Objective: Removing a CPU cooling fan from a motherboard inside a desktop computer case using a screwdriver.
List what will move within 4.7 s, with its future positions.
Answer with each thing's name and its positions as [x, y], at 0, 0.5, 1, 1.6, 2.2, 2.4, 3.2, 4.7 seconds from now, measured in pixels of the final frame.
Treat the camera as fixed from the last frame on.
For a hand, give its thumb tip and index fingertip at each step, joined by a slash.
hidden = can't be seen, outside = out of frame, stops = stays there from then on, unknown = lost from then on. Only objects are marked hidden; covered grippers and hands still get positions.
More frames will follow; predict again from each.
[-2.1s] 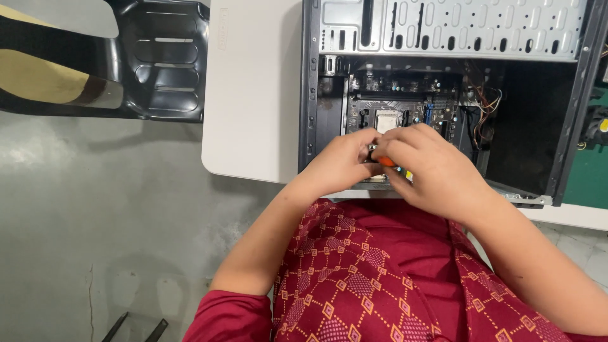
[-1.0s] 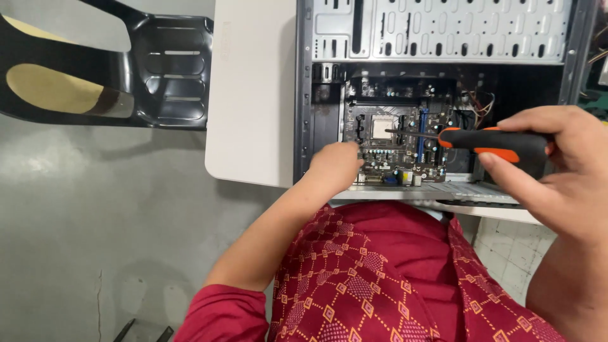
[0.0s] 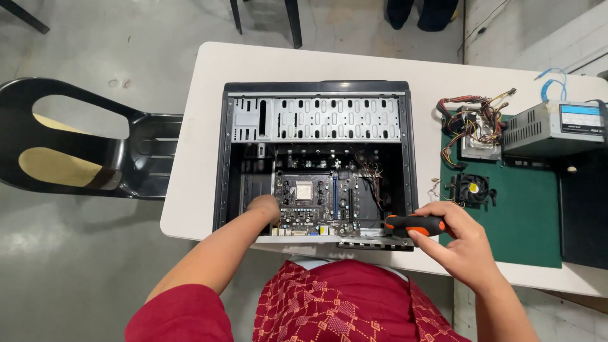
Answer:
orange and black screwdriver: [399, 223] [397, 220] [391, 189] [357, 159] [357, 152] [358, 151] [356, 150] [344, 158]
left hand: [274, 222]/[271, 218] [282, 219]/[274, 218] [287, 184]/[289, 180] [346, 169]/[349, 159] [349, 165]/[352, 158] [350, 165]/[353, 158] [348, 164]/[351, 158] [340, 164]/[347, 165]
right hand: [415, 233]/[417, 218] [412, 229]/[414, 214] [403, 195]/[410, 181] [361, 157]/[366, 143] [360, 150]/[363, 137] [359, 149]/[362, 137] [357, 150]/[361, 137] [355, 164]/[344, 158]

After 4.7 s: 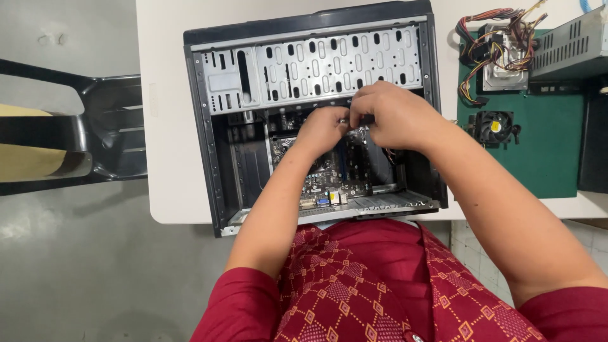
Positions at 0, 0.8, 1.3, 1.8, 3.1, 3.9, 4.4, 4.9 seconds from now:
orange and black screwdriver: [357, 119] [353, 120] [359, 115] [360, 118] [594, 103] [538, 157] [534, 155] [534, 154]
black CPU cooling fan with yellow sticker: [494, 127] [494, 127] [494, 127] [494, 127] [494, 127] [494, 127] [512, 128] [538, 110]
left hand: [348, 123]/[356, 122] [346, 129]/[349, 124] [353, 125]/[357, 123] [362, 127]/[357, 123] [341, 144]/[341, 151] [493, 103]/[483, 107] [505, 142]/[503, 114] [531, 125]/[530, 95]
right hand: [371, 124]/[356, 119] [356, 130]/[353, 114] [366, 125]/[360, 105] [370, 121]/[360, 119] [598, 146]/[597, 138] [511, 178]/[536, 171] stops

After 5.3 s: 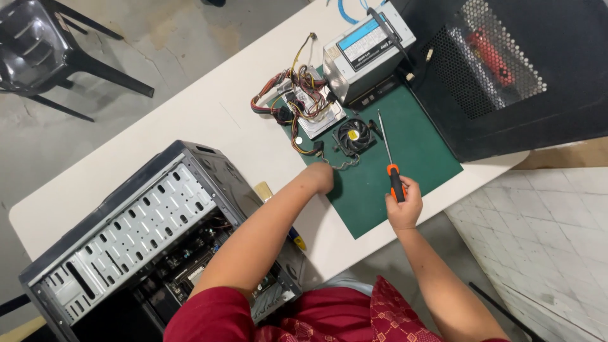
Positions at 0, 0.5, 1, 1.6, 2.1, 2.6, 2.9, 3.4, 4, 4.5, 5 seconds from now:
orange and black screwdriver: [391, 164] [391, 165] [391, 165] [391, 165] [385, 160] [218, 256] [197, 268] [195, 256] stops
left hand: [329, 183]/[326, 183] [330, 158]/[327, 159] [328, 159]/[329, 158] [331, 174]/[332, 174] [187, 254]/[188, 256] [190, 253]/[178, 241] [190, 260]/[188, 255] [212, 249]/[198, 236] [216, 247]/[202, 235] [214, 248]/[201, 235] [211, 250]/[199, 238]
right hand: [388, 194]/[399, 179] [390, 194]/[399, 178] [390, 194]/[399, 179] [391, 193]/[401, 176] [387, 191]/[399, 176] [236, 266]/[243, 248] [204, 265]/[209, 255] [198, 253]/[199, 241] stops

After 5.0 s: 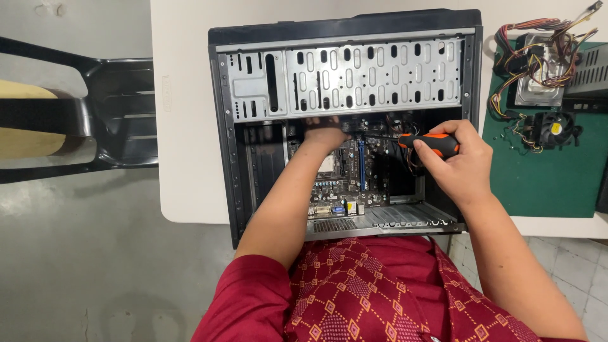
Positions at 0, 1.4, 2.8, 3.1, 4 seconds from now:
orange and black screwdriver: [410, 141] [411, 143] [401, 145] [398, 141] [396, 132]
right hand: [421, 140]/[436, 132] [421, 143]/[435, 136] [407, 153]/[406, 138] [406, 149]/[409, 133] [402, 139]/[402, 120]

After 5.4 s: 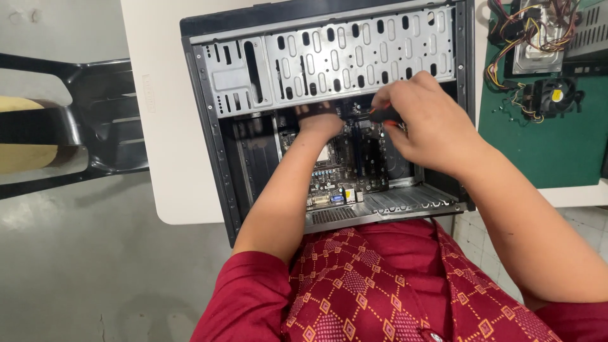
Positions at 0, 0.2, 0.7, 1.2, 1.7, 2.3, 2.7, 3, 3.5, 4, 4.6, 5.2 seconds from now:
orange and black screwdriver: [379, 115] [379, 111] [392, 105] [387, 122] [387, 123] [384, 108] [390, 114] [387, 100] [396, 103] [395, 126] [396, 149] [394, 161]
left hand: [344, 112]/[321, 98] [344, 112]/[322, 95] [347, 114]/[322, 96] [344, 121]/[322, 100] [345, 117]/[322, 98] [346, 116]/[322, 98] [345, 117]/[323, 100] [345, 115]/[323, 104] [344, 116]/[324, 111] [342, 121]/[323, 105] [345, 121]/[323, 104] [337, 122]/[323, 109]
right hand: [393, 125]/[380, 109] [372, 128]/[380, 107] [383, 119]/[405, 93] [385, 127]/[377, 117] [411, 132]/[378, 126] [395, 128]/[382, 110] [412, 123]/[384, 110] [390, 87]/[396, 84] [404, 85]/[411, 85] [397, 124]/[408, 117] [396, 163]/[408, 164] [399, 178]/[398, 174]

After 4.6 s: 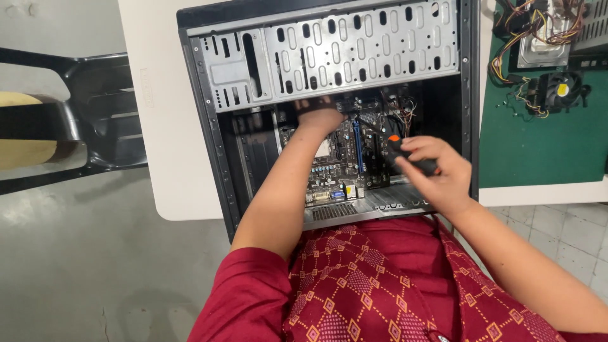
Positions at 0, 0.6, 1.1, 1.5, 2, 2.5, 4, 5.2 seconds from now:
orange and black screwdriver: [397, 144] [395, 157] [428, 148] [598, 141] [502, 152] [492, 153] [484, 155] [510, 148]
left hand: [346, 116]/[323, 99] [338, 117]/[323, 104] [343, 107]/[330, 102] [370, 117]/[342, 115] [370, 115]/[343, 80] [364, 110]/[351, 107] [353, 112]/[350, 97] [352, 118]/[355, 102]
right hand: [397, 160]/[409, 160] [400, 175]/[399, 170] [447, 161]/[456, 150] outside [528, 173]/[527, 171] [519, 172]/[518, 169] [508, 170]/[508, 166] [540, 168]/[539, 166]

